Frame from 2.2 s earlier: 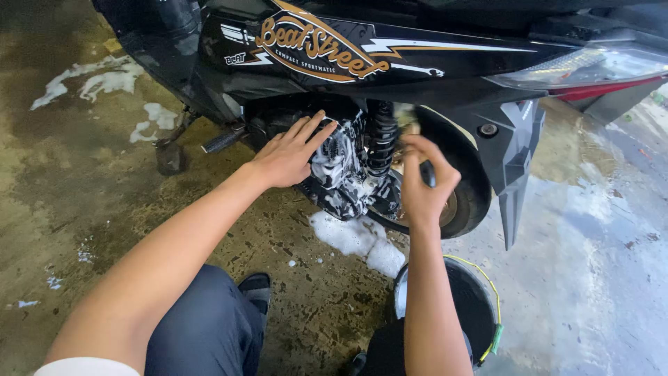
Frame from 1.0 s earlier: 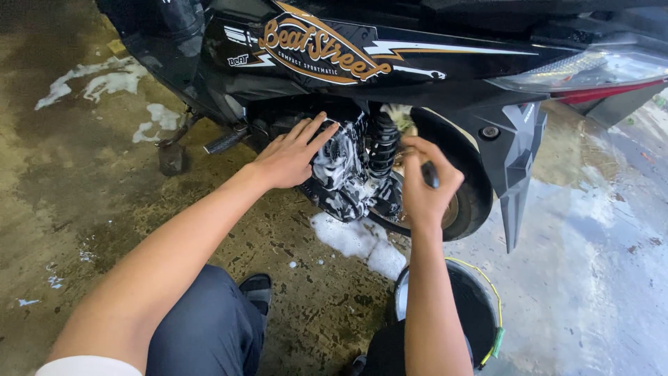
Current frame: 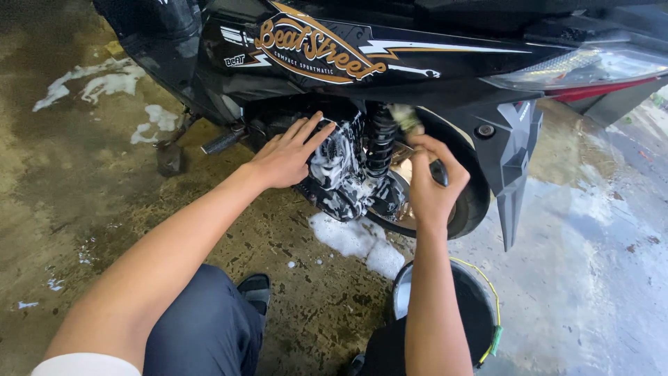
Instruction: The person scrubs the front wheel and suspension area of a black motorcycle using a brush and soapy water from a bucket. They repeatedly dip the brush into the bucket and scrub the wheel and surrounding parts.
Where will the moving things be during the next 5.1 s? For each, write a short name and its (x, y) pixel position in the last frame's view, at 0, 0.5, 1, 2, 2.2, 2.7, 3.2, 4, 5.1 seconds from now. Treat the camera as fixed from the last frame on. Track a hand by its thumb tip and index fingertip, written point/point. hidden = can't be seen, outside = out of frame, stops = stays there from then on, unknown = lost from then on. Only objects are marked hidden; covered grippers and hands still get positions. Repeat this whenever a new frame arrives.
paintbrush with black-tipped handle: (422, 144) (416, 139) (400, 141) (381, 155) (385, 168) (445, 258) (420, 289) (444, 275) (420, 147)
left hand: (301, 163)/(329, 125) (301, 163)/(328, 126) (299, 166)/(325, 126) (313, 186)/(337, 156) (328, 201)/(344, 178) (384, 251)/(403, 240) (403, 266)/(421, 254) (405, 263)/(442, 239) (304, 192)/(330, 147)
right hand: (419, 156)/(408, 144) (416, 146)/(407, 132) (402, 151)/(392, 140) (382, 169)/(373, 163) (385, 177)/(379, 170) (443, 259)/(441, 253) (418, 293)/(418, 289) (443, 275)/(446, 276) (425, 151)/(419, 140)

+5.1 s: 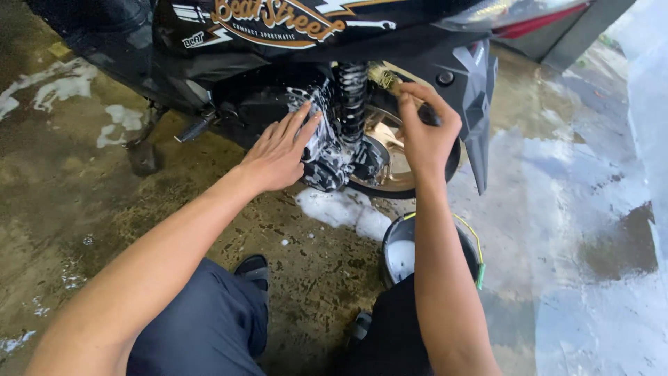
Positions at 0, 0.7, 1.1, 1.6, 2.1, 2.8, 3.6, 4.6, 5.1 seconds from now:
paintbrush with black-tipped handle: (403, 95) (389, 94) (402, 96) (411, 97) (416, 96) (402, 99) (381, 100) (375, 99) (383, 99)
left hand: (297, 164)/(315, 115) (297, 130)/(316, 90) (296, 130)/(315, 89) (298, 140)/(311, 95) (302, 143)/(317, 101) (296, 148)/(316, 107) (301, 151)/(314, 108) stops
right hand: (408, 98)/(401, 88) (387, 95)/(383, 83) (400, 102)/(391, 89) (408, 102)/(399, 88) (413, 96)/(402, 82) (395, 103)/(386, 89) (379, 108)/(367, 95) (374, 104)/(362, 92) (385, 111)/(372, 97)

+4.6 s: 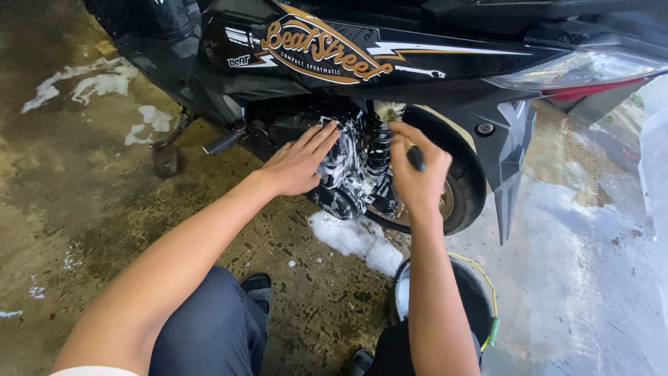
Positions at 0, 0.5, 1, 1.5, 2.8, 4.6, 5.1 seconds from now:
paintbrush with black-tipped handle: (401, 136) (409, 136) (426, 137) (390, 149) hidden hidden hidden
left hand: (316, 173)/(335, 133) (314, 175)/(335, 133) (315, 173)/(334, 133) (314, 175)/(334, 134) (328, 254)/(348, 235) (395, 222)/(431, 179) (391, 227)/(423, 181)
right hand: (400, 140)/(389, 127) (409, 148)/(398, 133) (427, 148)/(417, 133) (387, 150)/(381, 145) (365, 275)/(366, 277) unknown

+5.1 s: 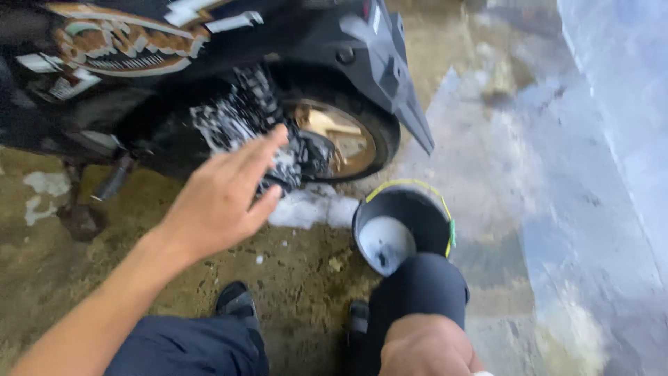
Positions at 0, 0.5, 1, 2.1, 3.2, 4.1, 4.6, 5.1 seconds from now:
paintbrush with black-tipped handle: hidden hidden (336, 158) (323, 200) (370, 225) (380, 175) (339, 138) (262, 87)
left hand: (276, 187)/(281, 127) (290, 185)/(297, 136) (273, 202)/(288, 172) (283, 202)/(296, 171) (323, 204)/(338, 177) (319, 192)/(338, 163) (265, 173)/(277, 134) (213, 168)/(213, 124)

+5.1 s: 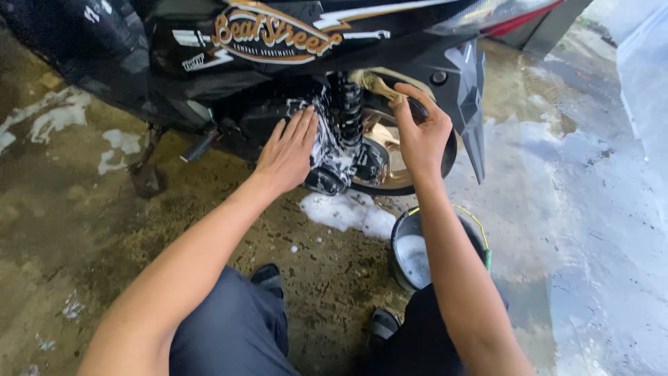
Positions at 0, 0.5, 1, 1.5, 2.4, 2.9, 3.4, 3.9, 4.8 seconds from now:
paintbrush with black-tipped handle: (389, 94) (391, 96) (377, 113) (364, 116) (370, 113) (387, 112) (375, 111) (367, 113) (361, 115)
left hand: (303, 155)/(315, 117) (306, 154)/(312, 113) (302, 149)/(310, 115) (281, 154)/(305, 116) (277, 154)/(306, 118) stops
right hand: (397, 106)/(394, 90) (380, 99)/(387, 90) (367, 116)/(367, 104) (372, 124)/(372, 97) (369, 120)/(363, 110) (380, 120)/(370, 111) (381, 121)/(370, 111) (369, 124)/(360, 115) (359, 127)/(350, 117)

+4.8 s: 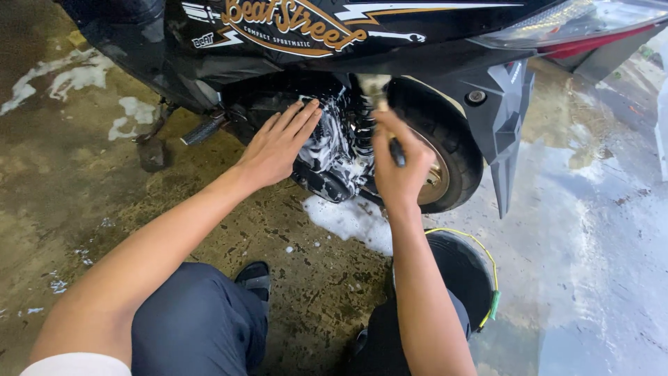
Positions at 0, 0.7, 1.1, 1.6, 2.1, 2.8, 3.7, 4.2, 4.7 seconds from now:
paintbrush with black-tipped handle: (384, 117) (394, 115) (380, 116) (387, 117) (402, 115) (394, 115) (391, 117) (389, 119) (386, 124)
right hand: (379, 131)/(371, 117) (383, 128)/(374, 116) (376, 131)/(365, 119) (382, 130)/(372, 117) (396, 130)/(387, 117) (389, 129)/(379, 116) (387, 130)/(377, 117) (387, 133)/(377, 119) (391, 135)/(379, 122)

